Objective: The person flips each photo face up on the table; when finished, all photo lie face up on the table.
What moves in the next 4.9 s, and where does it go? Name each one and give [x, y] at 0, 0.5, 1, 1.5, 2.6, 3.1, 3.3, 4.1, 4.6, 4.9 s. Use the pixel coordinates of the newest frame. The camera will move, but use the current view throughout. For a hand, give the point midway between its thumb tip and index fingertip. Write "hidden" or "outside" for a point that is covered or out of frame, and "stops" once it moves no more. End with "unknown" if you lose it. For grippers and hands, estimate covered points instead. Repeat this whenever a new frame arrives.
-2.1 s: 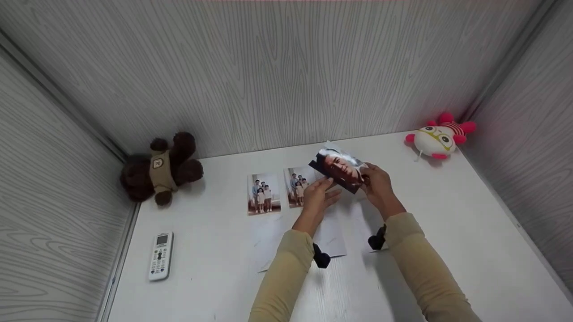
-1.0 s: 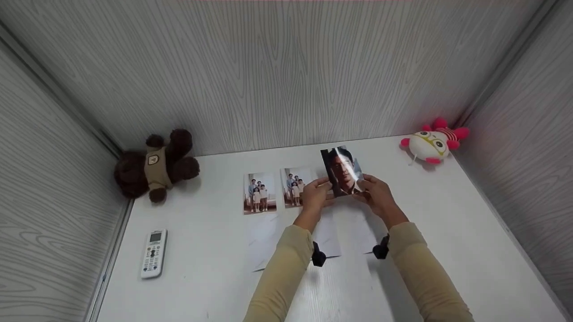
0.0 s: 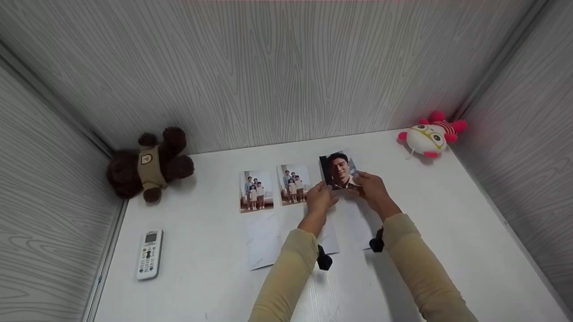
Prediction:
left hand: [323, 179] [321, 181] [318, 180] [272, 176] [226, 226] [232, 228] [232, 228] [233, 227] [237, 227] [238, 227]
right hand: [351, 170] [353, 171] [356, 176] [348, 169] [285, 210] [279, 214] [279, 215] [277, 218] stops

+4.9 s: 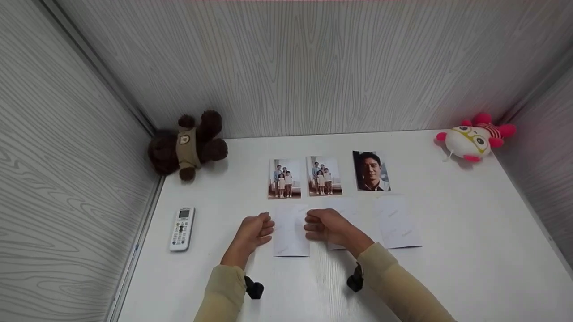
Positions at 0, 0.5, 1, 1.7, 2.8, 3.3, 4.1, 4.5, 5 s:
photo of man in dark sweater: [290, 230] [291, 230] [290, 229] [290, 229] [292, 218] [294, 218] [290, 200] [295, 212] [301, 209]
left hand: [266, 213] [262, 211] [265, 211] [271, 214] [271, 204] [278, 203] [278, 204] [281, 208] [287, 211]
right hand: [303, 209] [310, 205] [309, 205] [309, 205] [304, 202] [306, 204] [307, 195] [303, 196] [309, 194]

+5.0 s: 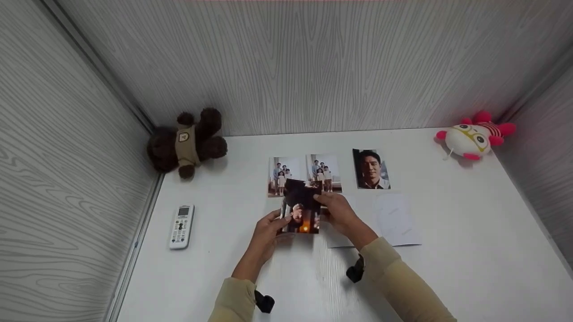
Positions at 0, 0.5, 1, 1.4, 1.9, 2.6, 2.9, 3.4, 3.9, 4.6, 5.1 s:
photo of man in dark sweater: [301, 207] [296, 197] [296, 211] [297, 208] [291, 205] [287, 210] [289, 217] [292, 220] [283, 227] stops
left hand: [287, 209] [278, 203] [275, 213] [273, 206] [280, 205] [273, 200] [277, 208] [275, 210] [266, 212] [259, 212] [259, 198]
right hand: [309, 192] [308, 193] [312, 192] [311, 197] [307, 201] [302, 213] [302, 212] [303, 215] [297, 219] [298, 219] [310, 211]

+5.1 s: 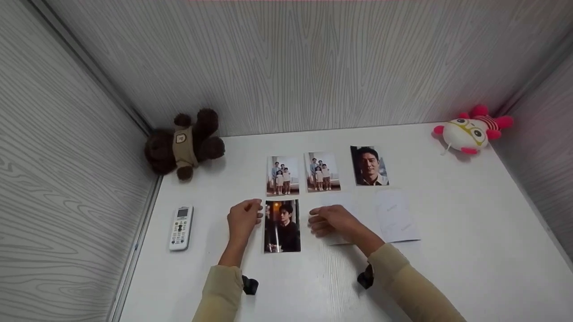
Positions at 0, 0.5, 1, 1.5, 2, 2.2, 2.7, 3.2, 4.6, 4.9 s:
left hand: [258, 198] [295, 187] [305, 193] [310, 198] [313, 200] [314, 201] [316, 205] [321, 207] [322, 202] [320, 200]
right hand: [309, 209] [342, 186] [358, 187] [357, 192] stops

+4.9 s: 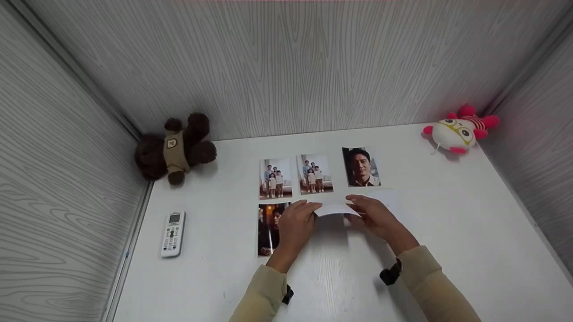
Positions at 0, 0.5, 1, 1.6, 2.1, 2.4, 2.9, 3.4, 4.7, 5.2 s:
photo of a golden dog: [335, 210] [322, 198] [324, 212] [329, 212] [328, 199] [327, 205] [327, 206] [325, 198] [327, 210] [324, 216]
left hand: [312, 202] [311, 205] [305, 203] [311, 208] [314, 207] [309, 207] [301, 202] [313, 201] [305, 204] [304, 207]
right hand: [345, 194] [354, 189] [341, 191] [338, 195] [340, 189] [343, 187] [340, 194] [339, 192] [335, 202] [335, 207]

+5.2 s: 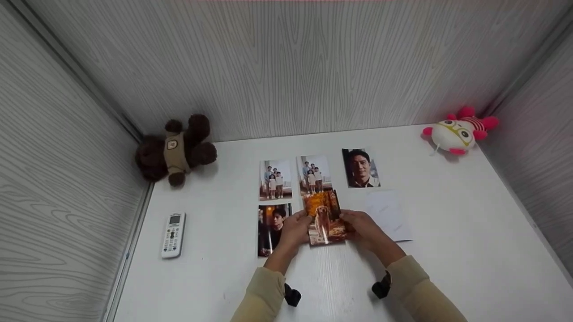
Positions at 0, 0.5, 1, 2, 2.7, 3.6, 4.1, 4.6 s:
left hand: [304, 208] [304, 211] [303, 213] [329, 204] [363, 204] [364, 209] stops
right hand: [335, 208] [338, 211] [340, 213] [378, 188] [404, 187] [399, 196] stops

